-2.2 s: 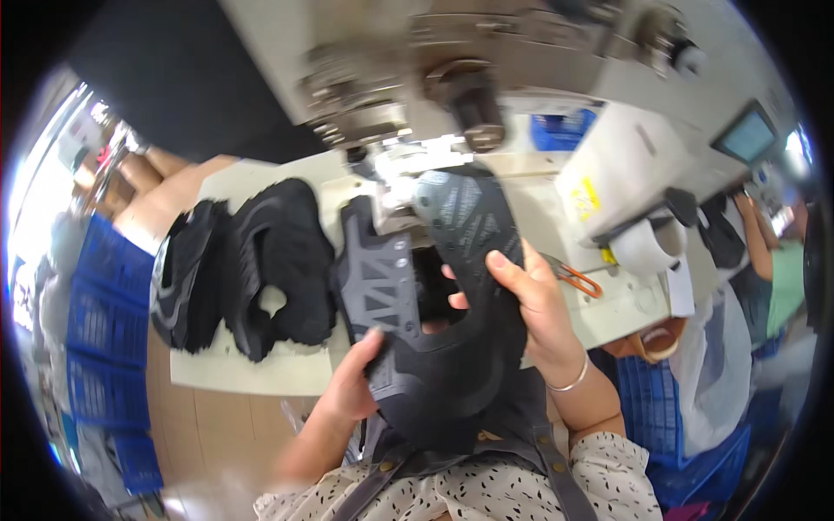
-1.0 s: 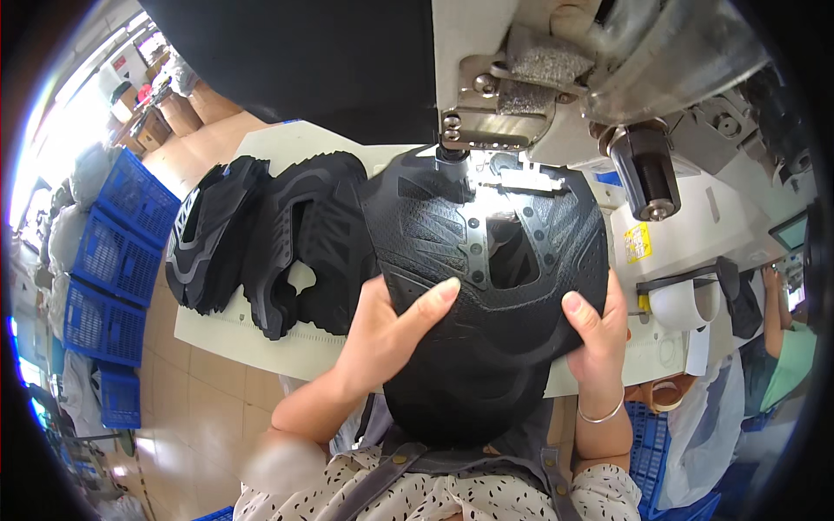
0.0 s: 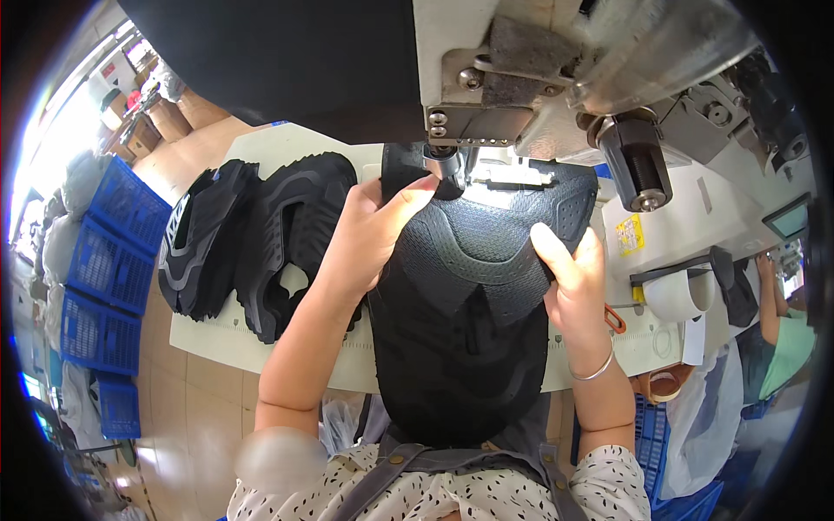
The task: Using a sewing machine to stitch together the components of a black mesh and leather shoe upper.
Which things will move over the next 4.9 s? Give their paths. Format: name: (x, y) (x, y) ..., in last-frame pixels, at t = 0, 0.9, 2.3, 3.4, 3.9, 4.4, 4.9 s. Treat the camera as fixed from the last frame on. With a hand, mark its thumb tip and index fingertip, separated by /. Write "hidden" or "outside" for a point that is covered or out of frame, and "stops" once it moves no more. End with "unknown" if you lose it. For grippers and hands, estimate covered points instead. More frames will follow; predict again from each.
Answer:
black shoe upper: (489, 221) (478, 223) (488, 233) (473, 264) (477, 272) (475, 216) (468, 198)
left hand: (425, 185)/(439, 178) (471, 284)/(478, 283) (451, 223)/(458, 226) (457, 311)/(468, 310) (397, 283)/(406, 282) (396, 215)/(401, 223) (378, 154)/(386, 160)
right hand: (539, 228)/(534, 206) (489, 286)/(482, 281) (574, 211)/(565, 189) (564, 322)/(574, 276) (562, 312)/(567, 280) (581, 247)/(577, 228) (575, 211)/(569, 193)

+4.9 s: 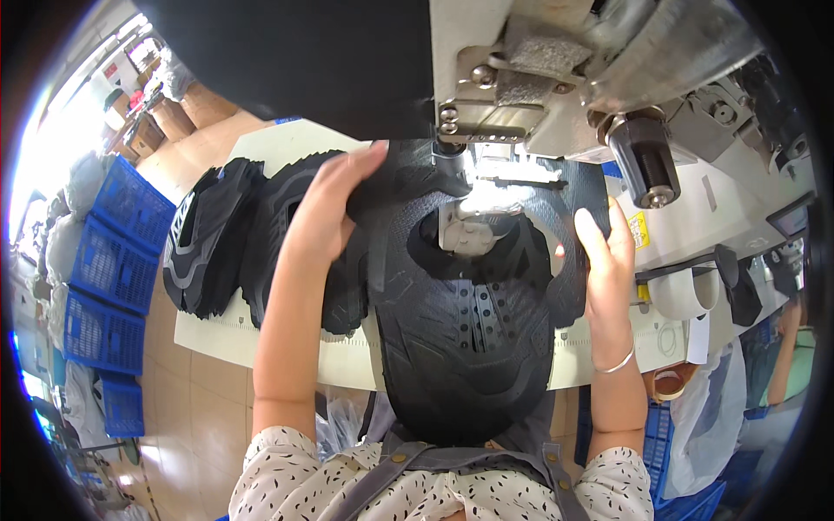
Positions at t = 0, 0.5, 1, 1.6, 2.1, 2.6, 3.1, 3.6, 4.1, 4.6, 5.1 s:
black shoe upper: (476, 195) (308, 219) (306, 239) stops
black shoe upper: (469, 332) (469, 332) (469, 332) (469, 332) (493, 327) (487, 265) (489, 255) (490, 231) (494, 216) (490, 222) (488, 225)
left hand: (385, 151)/(393, 157) (273, 227)/(264, 201) (261, 245)/(236, 214) (308, 212)/(301, 194) (446, 323)/(479, 317) (437, 248)/(471, 225) (444, 267)/(468, 255) (448, 233)/(466, 242) (439, 185)/(456, 181) (425, 228)/(436, 248) (491, 288)/(498, 285)
right hand: (582, 208)/(576, 191) (546, 248)/(555, 228) (538, 275)/(555, 258) (542, 283)/(549, 271) (578, 269)/(570, 238) (578, 256)/(566, 220) (573, 295)/(569, 249) (561, 255)/(558, 229) (550, 228)/(546, 207) (528, 263)/(518, 265) (493, 288)/(478, 296)

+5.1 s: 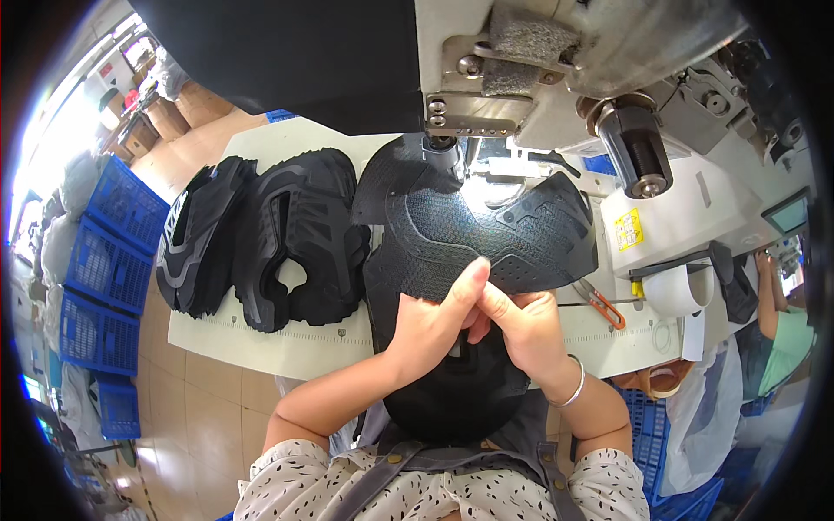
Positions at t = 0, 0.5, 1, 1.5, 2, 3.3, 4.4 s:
black shoe upper: (480, 221) (475, 228) (483, 227) (485, 229) (486, 241) (469, 216) (299, 238)
left hand: (483, 285)/(489, 282) (464, 246)/(474, 241) (460, 231)/(467, 229) (450, 218)/(456, 217) (450, 224)/(460, 248) (397, 209)/(403, 220) (248, 253)/(243, 250)
right hand: (485, 284)/(469, 293) (584, 217)/(583, 190) (578, 201)/(570, 176) (574, 208)/(570, 181) (567, 241)/(564, 210) (571, 248)/(568, 232) (528, 273)/(542, 247)

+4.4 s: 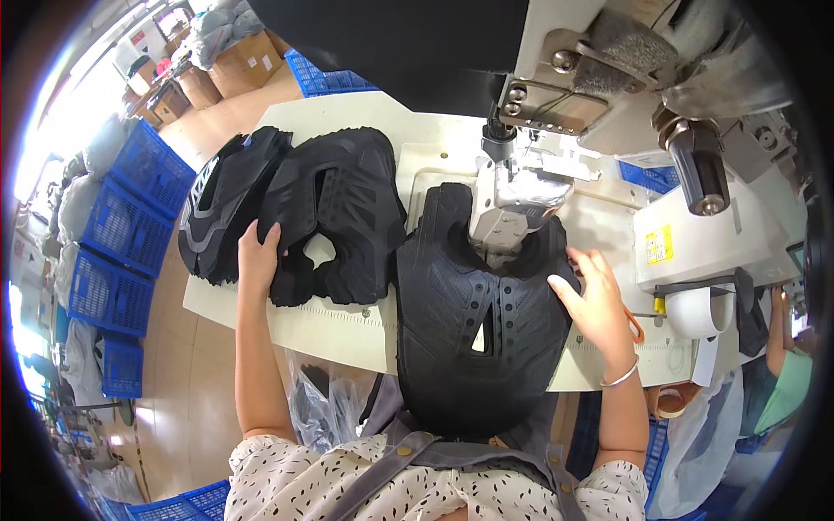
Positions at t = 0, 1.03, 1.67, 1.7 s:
black shoe upper: (482, 326) (482, 326) (506, 331) (508, 330)
left hand: (277, 224)/(271, 221) (454, 318)/(433, 237) (444, 318)/(453, 318) (446, 315)/(458, 309)
right hand: (559, 275)/(575, 250) (563, 281)/(572, 265) (575, 305)/(556, 285) (577, 301)/(557, 282)

